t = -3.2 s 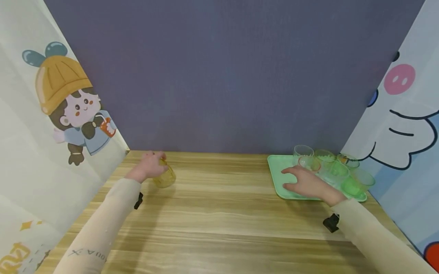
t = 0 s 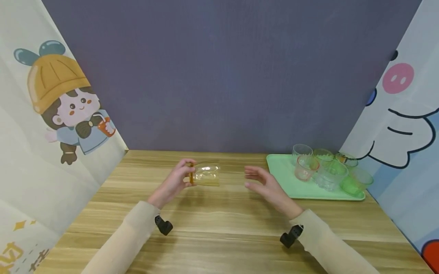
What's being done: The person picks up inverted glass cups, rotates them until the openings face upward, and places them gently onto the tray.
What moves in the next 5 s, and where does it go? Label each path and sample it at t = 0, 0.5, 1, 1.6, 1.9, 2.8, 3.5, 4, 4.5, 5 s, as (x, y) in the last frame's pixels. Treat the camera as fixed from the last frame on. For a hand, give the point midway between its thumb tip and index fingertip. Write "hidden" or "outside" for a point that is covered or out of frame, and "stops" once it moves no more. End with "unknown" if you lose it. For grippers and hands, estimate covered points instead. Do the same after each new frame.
tall amber glass: (205, 176) (219, 180) (225, 182) (232, 183) (239, 184) (264, 189) (291, 186) (305, 182) (310, 182) (311, 181)
left hand: (196, 167) (209, 173) (215, 174) (222, 176) (230, 178) (246, 183) (260, 184) (274, 188) (281, 191) (287, 196)
right hand: (248, 177) (242, 179) (241, 179) (246, 180) (252, 181) (273, 184) (295, 180) (307, 177) (314, 176) (313, 175)

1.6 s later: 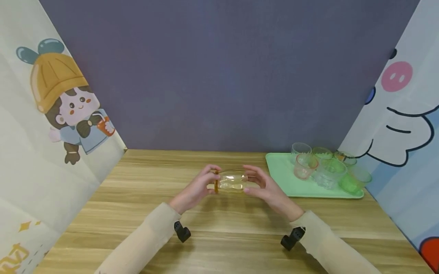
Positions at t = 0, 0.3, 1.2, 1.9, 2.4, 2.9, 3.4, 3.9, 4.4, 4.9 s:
tall amber glass: (232, 182) (238, 183) (263, 187) (290, 185) (303, 181) (309, 180) (310, 179) (310, 180) (305, 161) (298, 151)
left hand: (222, 175) (229, 177) (246, 182) (259, 182) (273, 186) (280, 189) (286, 195) (287, 197) (285, 181) (284, 171)
right hand: (245, 179) (252, 179) (272, 182) (294, 179) (306, 175) (312, 174) (312, 174) (312, 171) (304, 155) (296, 146)

